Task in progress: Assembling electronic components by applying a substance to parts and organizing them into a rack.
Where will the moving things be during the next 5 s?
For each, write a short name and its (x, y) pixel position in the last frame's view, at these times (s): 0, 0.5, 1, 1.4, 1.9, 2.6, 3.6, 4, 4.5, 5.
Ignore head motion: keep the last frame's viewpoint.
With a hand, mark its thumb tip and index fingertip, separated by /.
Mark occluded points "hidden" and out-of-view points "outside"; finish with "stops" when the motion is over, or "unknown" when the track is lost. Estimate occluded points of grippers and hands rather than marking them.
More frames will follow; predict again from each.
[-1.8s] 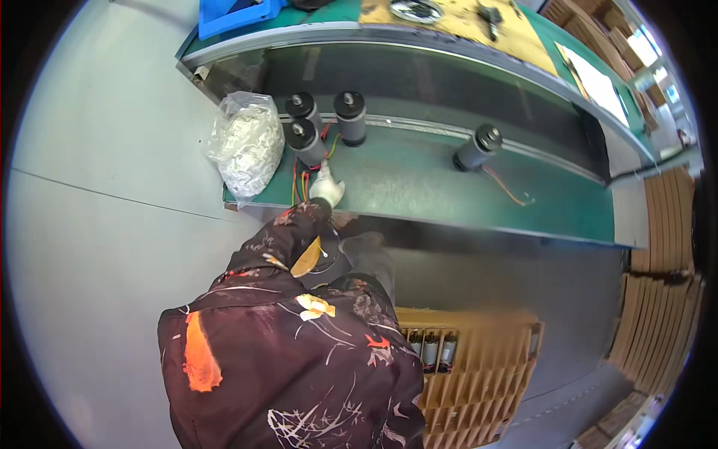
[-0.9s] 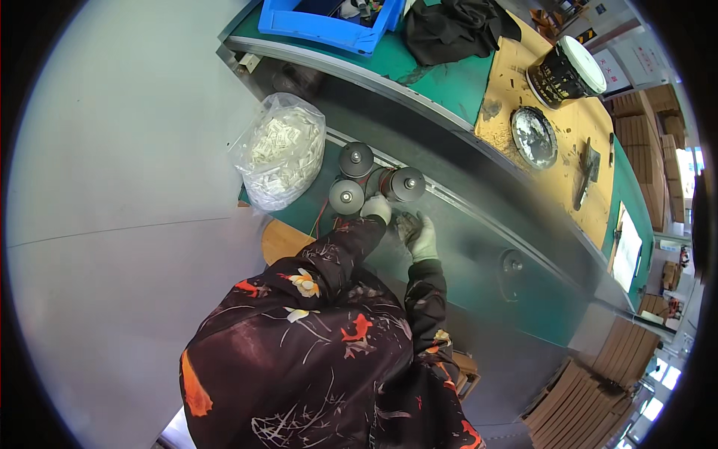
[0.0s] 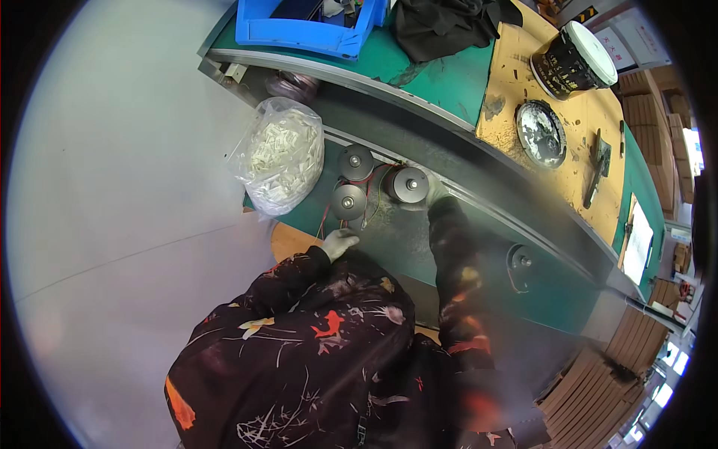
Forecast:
grey cylindrical motor with wires: (349, 202) (346, 202) (344, 219) (391, 252) (473, 333) (431, 364) stops
grey cylindrical motor with wires: (407, 185) (401, 211) (428, 292) (416, 385) (402, 390) (419, 370) (414, 366) stops
left hand: (357, 240)/(357, 238) (331, 194)/(352, 201) (330, 196)/(340, 203) (383, 240)/(378, 241) (468, 327)/(468, 322) (423, 365)/(429, 358) (426, 366)/(423, 364) (420, 370)/(423, 365) (418, 351)/(419, 345) (414, 347)/(415, 344)
right hand: (417, 161)/(407, 169) (420, 194)/(404, 193) (440, 295)/(430, 280) (418, 399)/(418, 384) (399, 405)/(397, 395) (418, 373)/(414, 370) (412, 362)/(412, 359) (407, 359)/(403, 358) (417, 363)/(421, 365) (405, 353)/(407, 354)

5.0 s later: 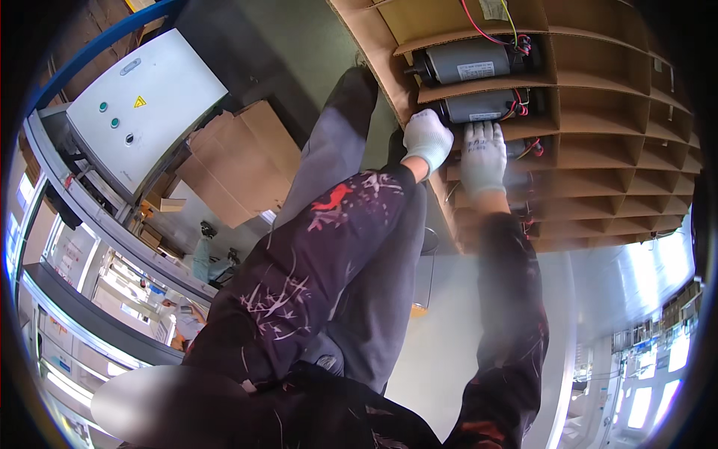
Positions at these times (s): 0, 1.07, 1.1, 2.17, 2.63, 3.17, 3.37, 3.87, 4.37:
left hand: (442, 127)/(435, 124) (444, 135)/(443, 99) (447, 134)/(449, 97) (444, 166)/(451, 133) (409, 197)/(408, 162) (265, 244)/(249, 227) (268, 316)/(249, 311) (345, 332)/(341, 332) (321, 333)/(323, 332)
right hand: (466, 146)/(473, 122) (485, 105)/(489, 77) (486, 108)/(489, 80) (474, 156)/(477, 126) (483, 157)/(493, 127) (459, 233)/(459, 230) (454, 183)/(457, 176) (250, 235)/(262, 219) (296, 334)/(291, 319)

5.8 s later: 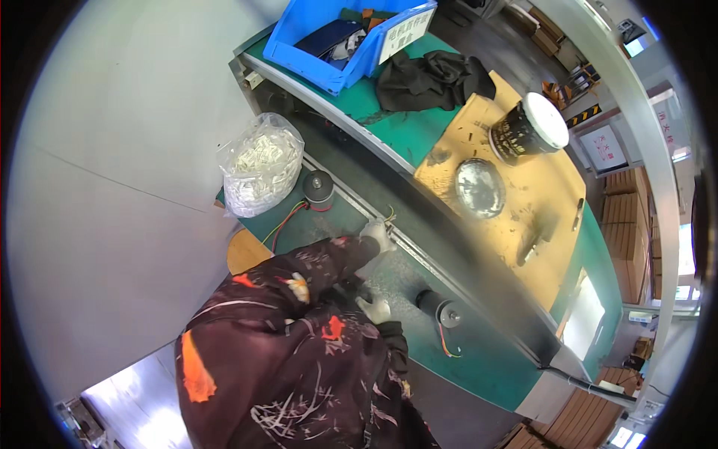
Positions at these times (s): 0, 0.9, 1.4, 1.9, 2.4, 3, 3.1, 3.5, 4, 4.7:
grey cylindrical motor with wires: (368, 258) (386, 261) stops
black pen-shaped brush: (530, 247) (561, 218) (524, 191) (427, 249) (425, 249) (481, 241) (528, 218) (523, 215) (427, 258) (443, 265)
left hand: (393, 246)/(382, 226) (303, 271)/(306, 272) (298, 276)/(303, 279) (295, 278)/(302, 281) (292, 278)/(298, 282) (286, 292)/(286, 294) (285, 299)/(282, 302) (287, 305)/(283, 307) (285, 305)/(282, 307) (355, 275)/(347, 246)
right hand: (358, 300)/(364, 291) (559, 216)/(563, 212) (522, 189)/(523, 189) (424, 243)/(429, 247) (423, 242)/(428, 245) (487, 235)/(489, 232) (522, 209)/(522, 206) (520, 213)/(519, 214) (428, 252)/(430, 254) (447, 260)/(449, 262)

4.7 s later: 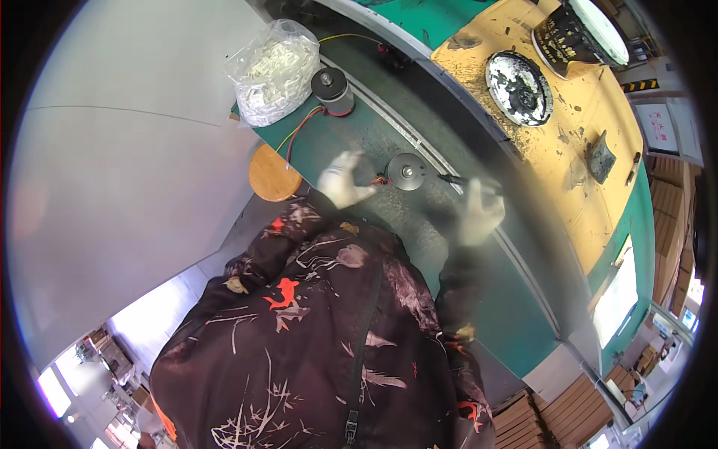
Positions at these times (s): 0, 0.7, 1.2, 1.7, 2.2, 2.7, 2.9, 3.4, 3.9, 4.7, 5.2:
grey cylindrical motor with wires: (405, 172) (323, 126) (318, 121) stops
black pen-shaped brush: (468, 184) (484, 219) (565, 110) (518, 270) (481, 266) (481, 270) (481, 268) (482, 271) (579, 208) (550, 244) (481, 270)
left hand: (368, 188)/(361, 155) (335, 134)/(315, 105) (322, 134)/(309, 99) (308, 171)/(294, 160) (303, 201)/(297, 199) (306, 199)/(298, 197) (303, 199)/(296, 198) (305, 199)/(296, 198) (316, 206)/(307, 205) (314, 204)/(307, 208) (308, 209)/(300, 211)
right hand: (474, 180)/(476, 182) (497, 216)/(496, 215) (562, 101)/(566, 107) (526, 265)/(526, 265) (485, 264)/(485, 264) (485, 268)/(485, 268) (484, 266)/(485, 267) (484, 269)/(485, 269) (588, 205)/(589, 202) (560, 242)/(563, 243) (488, 269)/(489, 270)

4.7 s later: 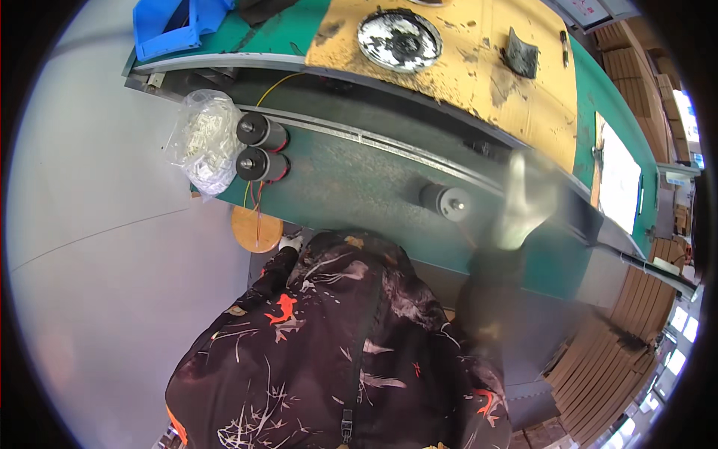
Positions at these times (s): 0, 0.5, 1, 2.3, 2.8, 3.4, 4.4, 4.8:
grey cylindrical motor with wires: (445, 202) (445, 202) (445, 202) (299, 143) stops
grey cylindrical motor with wires: (337, 85) (337, 85) (337, 85) (337, 85) hidden hidden (380, 185) (382, 193)
black pen-shaped brush: (505, 157) (469, 217) (474, 221) (486, 226) (493, 225) (483, 246) (479, 240) (493, 209)
left hand: (301, 238)/(298, 244) (299, 245)/(293, 249) (305, 240)/(298, 243) (306, 155)/(293, 125) (347, 182)/(338, 179) (360, 106)/(353, 84) (404, 168)/(395, 146) (404, 192)/(399, 162)
right hand: (513, 150)/(518, 148) (475, 213)/(476, 213) (475, 213)/(476, 213) (507, 230)/(497, 230) (512, 230)/(500, 229) (493, 250)/(487, 248) (492, 244)/(485, 242) (511, 209)/(504, 208)

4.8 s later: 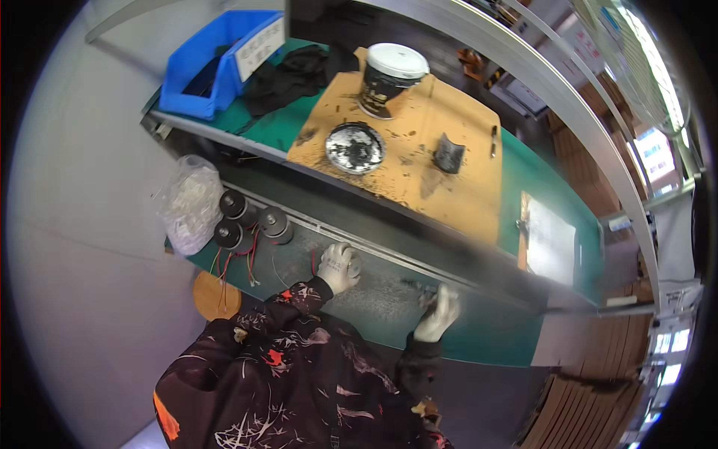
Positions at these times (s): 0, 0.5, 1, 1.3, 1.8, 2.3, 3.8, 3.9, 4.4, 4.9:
black pen-shaped brush: (429, 288) (393, 138) (381, 229) (377, 246) (375, 247) (428, 227) (453, 176) (465, 189) (486, 210) (473, 191)
left hand: (356, 278)/(354, 252) (288, 298)/(283, 296) (273, 300)/(262, 289) (271, 301)/(256, 285) (265, 297)/(247, 282) (296, 299)/(290, 275) (250, 175)/(246, 170) (258, 173)/(254, 166) (257, 180)/(253, 170) (282, 179)/(279, 173)
right hand: (444, 287)/(438, 287) (386, 133)/(394, 136) (379, 222)/(385, 222) (375, 240)/(380, 242) (374, 241)/(379, 243) (433, 218)/(432, 214) (485, 177)/(476, 168) (494, 186)/(484, 178) (503, 195)/(492, 189) (498, 182)/(487, 176)

